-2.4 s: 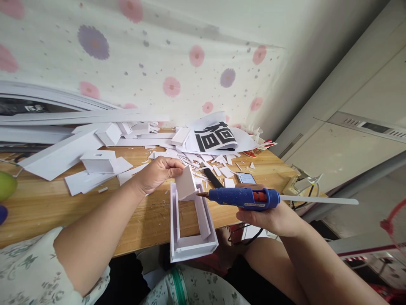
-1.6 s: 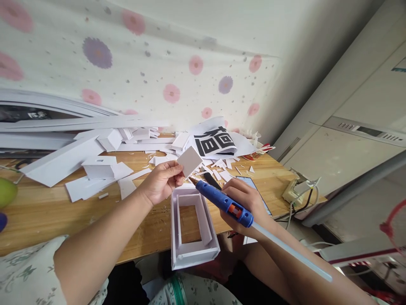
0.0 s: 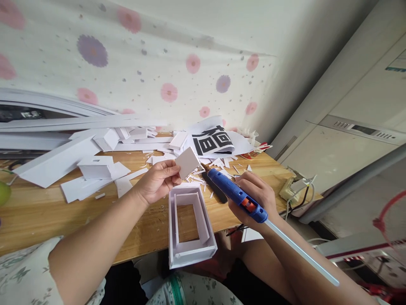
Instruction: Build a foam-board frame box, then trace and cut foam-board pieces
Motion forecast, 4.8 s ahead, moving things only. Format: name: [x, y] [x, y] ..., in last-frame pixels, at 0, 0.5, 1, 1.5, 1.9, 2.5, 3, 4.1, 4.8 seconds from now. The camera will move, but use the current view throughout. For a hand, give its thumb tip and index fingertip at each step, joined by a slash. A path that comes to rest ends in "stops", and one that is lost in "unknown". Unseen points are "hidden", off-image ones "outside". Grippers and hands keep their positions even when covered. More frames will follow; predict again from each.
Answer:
blue hot glue gun: [236, 194] [310, 160] [265, 169] [260, 174] stops
small square foam-board piece: [187, 163] [189, 183] [181, 187] [191, 195] [191, 207] [194, 222] [195, 230] [186, 238] [186, 238]
white foam-board frame box: [190, 225] [190, 225] [190, 225] [190, 225] [190, 225] [190, 227] [183, 233] [186, 226] [185, 227]
left hand: [184, 167]/[180, 167] [187, 180]/[186, 177] [184, 177]/[183, 175] [190, 186]/[185, 187] [193, 196]/[186, 196] [193, 202]/[194, 204] [181, 217]/[195, 210] [176, 227]/[191, 217] [179, 228]/[191, 218]
right hand: [229, 196]/[233, 198] [283, 164]/[282, 167] [267, 165]/[271, 161] unknown

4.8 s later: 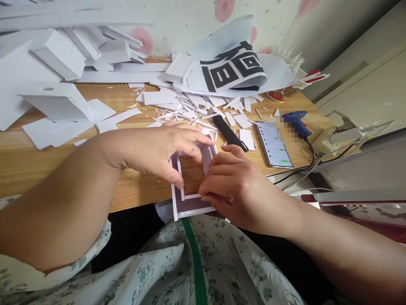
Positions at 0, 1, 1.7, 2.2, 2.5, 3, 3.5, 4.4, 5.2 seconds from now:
small square foam-board piece: [193, 197] [199, 195] [199, 201] [203, 201] [202, 202] [200, 203] [209, 193] [207, 158] [207, 157]
white foam-board frame box: [192, 181] [195, 193] [195, 196] [197, 195] [196, 195] [195, 194] [199, 184] [192, 158] [192, 160]
left hand: [184, 184]/[199, 173] [196, 196]/[205, 173] [188, 206]/[197, 173] [191, 204]/[197, 177] [191, 206]/[198, 178] [192, 194]/[200, 177] [195, 199]/[197, 170] [207, 172]/[186, 150] [211, 172]/[201, 148]
right hand: [202, 190]/[205, 200] [207, 185]/[223, 205] [208, 191]/[225, 207] [209, 193]/[227, 208] [208, 195]/[229, 211] [209, 194]/[231, 212] [233, 171]/[229, 170] [209, 176]/[207, 141] [205, 177]/[207, 144]

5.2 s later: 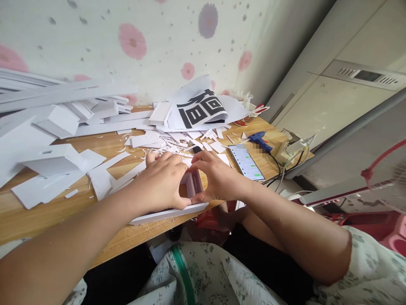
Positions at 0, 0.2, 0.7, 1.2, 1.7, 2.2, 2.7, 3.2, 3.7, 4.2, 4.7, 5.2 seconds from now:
small square foam-board piece: [190, 186] [192, 185] [196, 180] [189, 157] [182, 151] [183, 151] [186, 143] [205, 162] [208, 167] [197, 172] [182, 198] [182, 195]
white foam-board frame box: [178, 191] [181, 191] [177, 186] [172, 159] [167, 153] [168, 154] [176, 147] [185, 161] [186, 164] [177, 170] [165, 202] [166, 196]
left hand: [195, 199]/[185, 179] [193, 199]/[186, 178] [189, 189]/[185, 169] [177, 171]/[174, 146] [174, 163]/[170, 141] [175, 164]/[172, 142] [172, 159]/[168, 120] [180, 174]/[194, 142] [183, 176]/[196, 145] [180, 175]/[184, 151] [175, 207]/[178, 184] [174, 203]/[178, 185]
right hand: [191, 204]/[189, 175] [191, 203]/[187, 173] [208, 171]/[219, 170] [226, 152]/[225, 161] [197, 164]/[202, 166] [192, 167]/[200, 168] [209, 188]/[223, 138] [195, 190]/[206, 121] [199, 193]/[209, 126] [186, 213]/[192, 135] [205, 179]/[205, 182] [209, 164]/[206, 152]

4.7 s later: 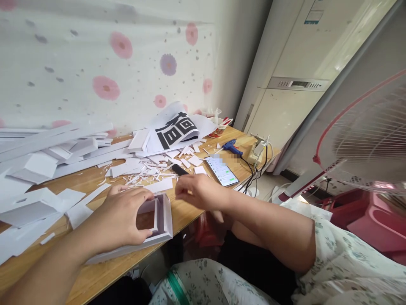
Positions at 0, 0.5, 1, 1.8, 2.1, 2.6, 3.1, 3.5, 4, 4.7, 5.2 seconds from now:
black utility knife: [180, 171] [177, 172] [196, 220] [186, 225] [187, 229] [189, 232] stops
right hand: [176, 193]/[177, 196] [186, 179]/[182, 168] [205, 230]/[194, 222] [201, 239]/[185, 247] [201, 244]/[186, 245] [202, 249]/[192, 252] [202, 250]/[194, 252] [201, 248]/[194, 252] [204, 248]/[197, 251] [203, 245]/[194, 247] [207, 246]/[198, 249]

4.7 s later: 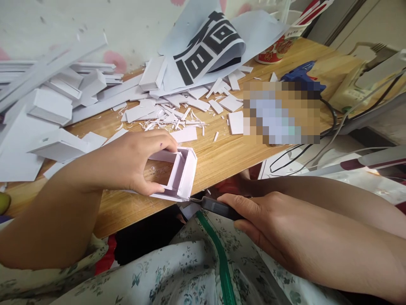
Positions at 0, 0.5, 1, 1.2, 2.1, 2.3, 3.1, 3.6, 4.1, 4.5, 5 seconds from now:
black utility knife: [219, 208] [218, 207] [216, 201] [215, 204] [201, 199] [207, 201] [202, 200] [205, 200] [205, 200] [208, 200] [215, 203]
right hand: [238, 220]/[224, 216] [243, 221]/[229, 218] [257, 214]/[236, 217] [248, 213]/[221, 198] [225, 219]/[221, 216] [244, 217]/[228, 212] [231, 216]/[222, 214] [239, 218]/[224, 211] [224, 210]/[218, 207] [245, 213]/[231, 213] [240, 209]/[237, 214]

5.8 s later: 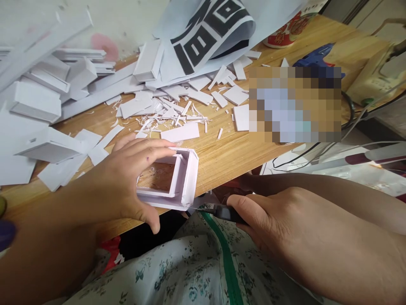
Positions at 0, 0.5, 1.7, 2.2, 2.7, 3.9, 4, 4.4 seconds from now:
small square foam-board piece: [176, 175] [176, 176] [177, 177] [175, 177] [175, 176] [175, 182] stops
white foam-board frame box: [162, 177] [164, 177] [165, 177] [165, 178] [165, 177] [148, 184] [147, 184] [142, 190]
black utility knife: [225, 213] [221, 210] [218, 212] [206, 210] [219, 213] [242, 156] stops
left hand: [167, 216]/[177, 154] [169, 199]/[176, 156] [171, 196]/[176, 157] [173, 198]/[179, 156] [171, 197]/[178, 157] [167, 209]/[174, 216] [171, 211]/[178, 215] [181, 215]/[184, 219]
right hand: [268, 224]/[244, 228] [258, 220]/[243, 227] [238, 219]/[241, 222] [231, 207]/[229, 223] [259, 227]/[244, 232] [195, 212]/[187, 219] [192, 212]/[188, 219] [195, 216]/[194, 220]

